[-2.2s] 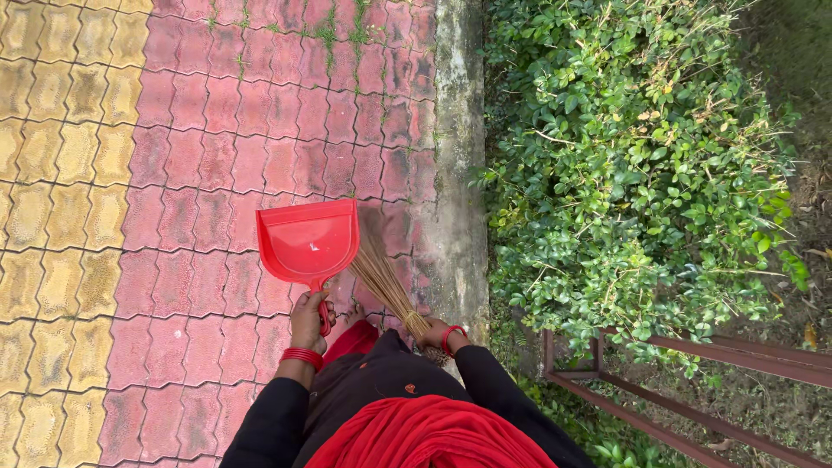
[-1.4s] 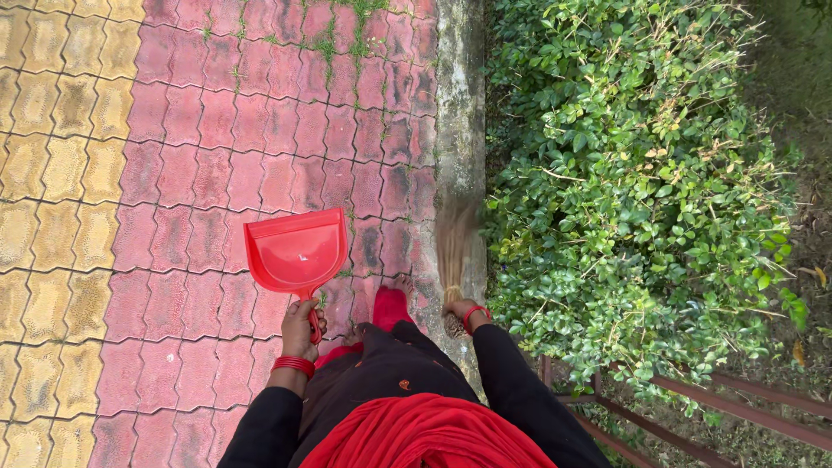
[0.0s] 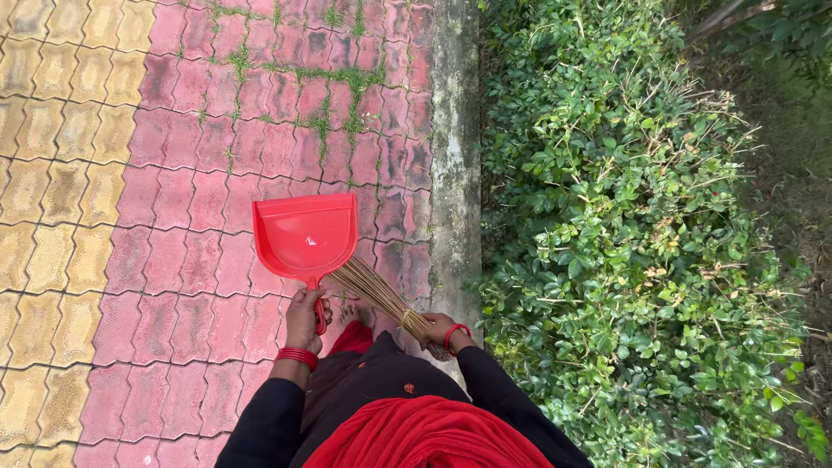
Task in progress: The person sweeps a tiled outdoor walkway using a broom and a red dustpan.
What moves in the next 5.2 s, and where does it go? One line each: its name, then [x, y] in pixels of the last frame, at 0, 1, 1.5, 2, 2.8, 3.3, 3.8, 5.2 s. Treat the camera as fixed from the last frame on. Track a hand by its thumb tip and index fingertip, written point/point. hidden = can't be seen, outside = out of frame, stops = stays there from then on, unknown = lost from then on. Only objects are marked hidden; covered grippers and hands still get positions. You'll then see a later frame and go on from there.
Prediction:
red plastic dustpan: [307, 239] [278, 197] [315, 162] [326, 150] [304, 79] [300, 67] [301, 53] outside
straw hand broom: [377, 291] [348, 251] [474, 172] [390, 194] [401, 128] [384, 97] [378, 102] [387, 37]
left hand: [320, 291]/[318, 291] [293, 244]/[295, 245] [329, 207]/[328, 209] [342, 193]/[342, 196] [316, 121]/[313, 126] [312, 109]/[310, 112] [314, 91]/[314, 95] outside
right hand: [417, 347]/[417, 317] [395, 293]/[390, 268] [452, 213]/[454, 216] [417, 232]/[414, 214] [406, 176]/[411, 175] [407, 164]/[416, 147] [402, 152]/[405, 149] [422, 74]/[419, 62]

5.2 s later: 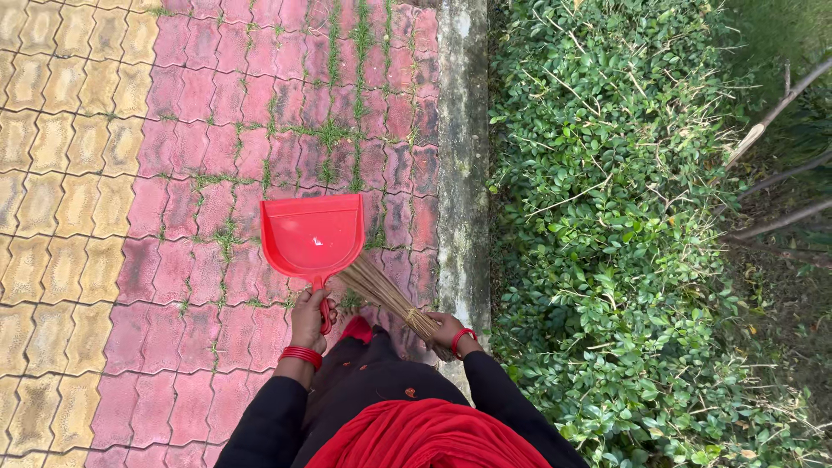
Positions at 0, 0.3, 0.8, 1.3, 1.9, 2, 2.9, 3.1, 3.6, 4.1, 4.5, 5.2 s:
red plastic dustpan: [312, 239] [301, 219] [302, 204] [326, 164] [338, 154] [337, 147] [312, 67] [311, 66] [329, 49] [347, 21] [336, 20] outside
straw hand broom: [385, 290] [463, 237] [372, 252] [477, 188] [404, 195] [398, 178] [368, 137] [400, 99] [431, 93] [432, 45] [472, 36] outside
left hand: [325, 290]/[324, 293] [312, 268]/[311, 272] [311, 251]/[310, 253] [338, 211]/[337, 213] [356, 199]/[355, 202] [355, 193]/[355, 196] [325, 113]/[322, 116] [323, 110]/[321, 114] [343, 87]/[341, 91] [364, 63]/[364, 65] [354, 57]/[353, 61] outside
right hand: [425, 348]/[422, 315] [446, 285]/[447, 281] [393, 303]/[394, 285] [467, 237]/[471, 235] [436, 233]/[429, 215] [437, 226]/[435, 204] [403, 174]/[400, 162] [420, 154]/[428, 139] [433, 135]/[438, 139] [455, 96]/[458, 91] [455, 71]/[462, 77] [439, 25]/[438, 37]

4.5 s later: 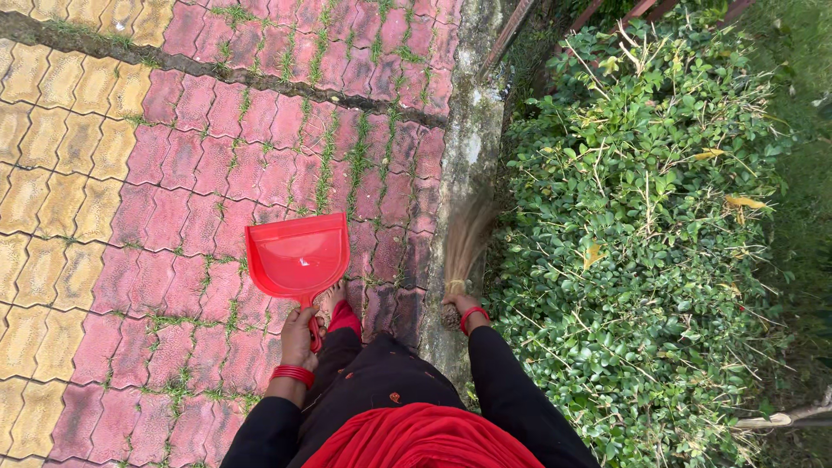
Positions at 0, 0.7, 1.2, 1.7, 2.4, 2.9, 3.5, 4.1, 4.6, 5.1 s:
red plastic dustpan: [299, 260] [276, 176] [276, 167] [299, 116] [300, 102] [263, 45] [248, 9] outside outside outside
straw hand broom: [463, 252] [439, 198] [355, 202] [445, 133] [355, 150] [465, 95] [319, 79] [368, 29] outside outside
left hand: [314, 308]/[313, 310] [284, 227]/[283, 230] [284, 213]/[282, 217] [313, 164]/[312, 165] [314, 147]/[314, 149] [278, 92]/[278, 96] [258, 56]/[261, 59] [263, 26]/[264, 30] outside outside
right hand: [438, 297]/[447, 294] [424, 252]/[422, 257] [360, 262]/[365, 263] [471, 193]/[464, 196] [405, 189]/[396, 167] [421, 140]/[438, 137] [365, 121]/[366, 101] [373, 76]/[377, 69] [431, 45]/[432, 22] [381, 31]/[386, 27]

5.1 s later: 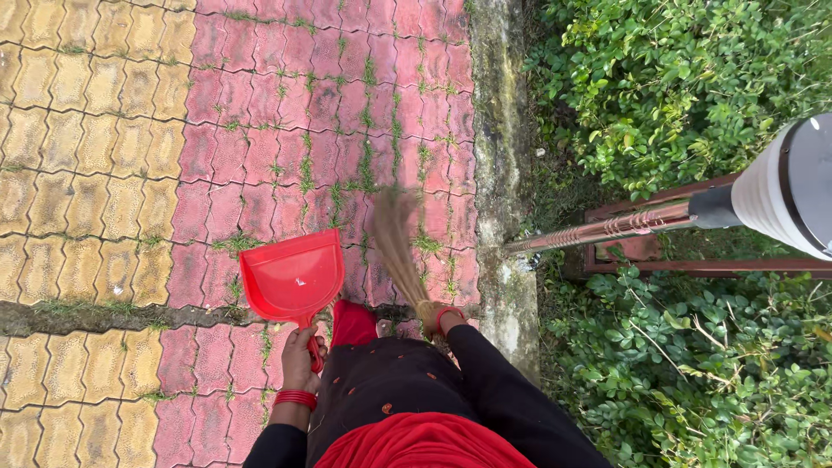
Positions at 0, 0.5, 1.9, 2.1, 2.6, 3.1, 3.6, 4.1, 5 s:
red plastic dustpan: [294, 279] [267, 193] [285, 123] [282, 116] [259, 27] [254, 46] outside outside outside
straw hand broom: [400, 263] [380, 216] [471, 149] [368, 151] [412, 90] [337, 104] [407, 49] [375, 40] outside
left hand: [313, 329]/[312, 330] [279, 248]/[279, 249] [299, 170]/[301, 172] [295, 162]/[294, 165] [265, 83]/[264, 86] [259, 92]/[257, 96] [285, 40]/[285, 43] [298, 22]/[299, 26] outside
right hand: [424, 339]/[425, 319] [448, 297]/[445, 257] [441, 194]/[451, 178] [405, 206]/[403, 187] [434, 176]/[445, 157] [376, 164]/[376, 158] [444, 124]/[454, 106] [406, 96]/[409, 85] [382, 52]/[394, 52]

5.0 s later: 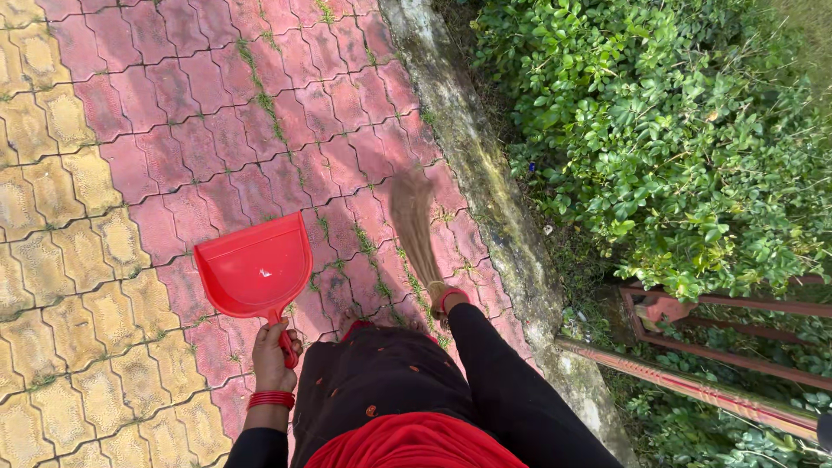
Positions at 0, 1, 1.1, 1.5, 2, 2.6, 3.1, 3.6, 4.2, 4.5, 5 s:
red plastic dustpan: [256, 270] [218, 249] [224, 227] [247, 152] [220, 157] [174, 73] [159, 74] outside outside outside outside
straw hand broom: [416, 241] [392, 191] [344, 201] [355, 186] [417, 135] [317, 105] [352, 84] [290, 74] [312, 7] [233, 42] outside
left hand: [282, 322]/[283, 324] [250, 294]/[252, 293] [257, 274]/[257, 276] [277, 208]/[277, 210] [249, 205]/[251, 206] [199, 130]/[201, 132] [189, 124]/[192, 127] [212, 54]/[211, 57] [191, 38]/[192, 43] outside outside
right hand: [432, 320]/[434, 299] [405, 265]/[403, 247] [399, 266]/[392, 249] [425, 213]/[421, 195] [402, 193]/[406, 195] [393, 160]/[394, 138] [348, 142]/[357, 141] [367, 87]/[358, 72] [343, 72]/[345, 71] [311, 61]/[301, 49] [343, 23]/[354, 32]

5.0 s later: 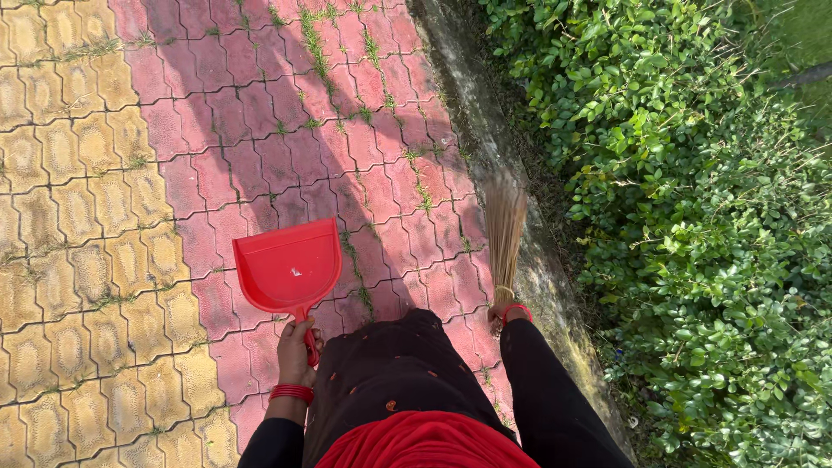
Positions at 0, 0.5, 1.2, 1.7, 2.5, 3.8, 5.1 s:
red plastic dustpan: [290, 269] [279, 241] [288, 201] [262, 125] [230, 96] outside outside
straw hand broom: [503, 250] [367, 269] [501, 161] [328, 191] [387, 104] [309, 66] outside
left hand: [308, 322]/[310, 321] [301, 291]/[300, 293] [314, 244]/[314, 245] [284, 178]/[283, 180] [254, 141]/[253, 145] [247, 31]/[245, 37] outside
right hand: [482, 318]/[488, 316] [424, 306]/[417, 285] [470, 209]/[478, 202] [391, 213]/[386, 196] [400, 169]/[410, 166] [351, 91]/[357, 83] outside

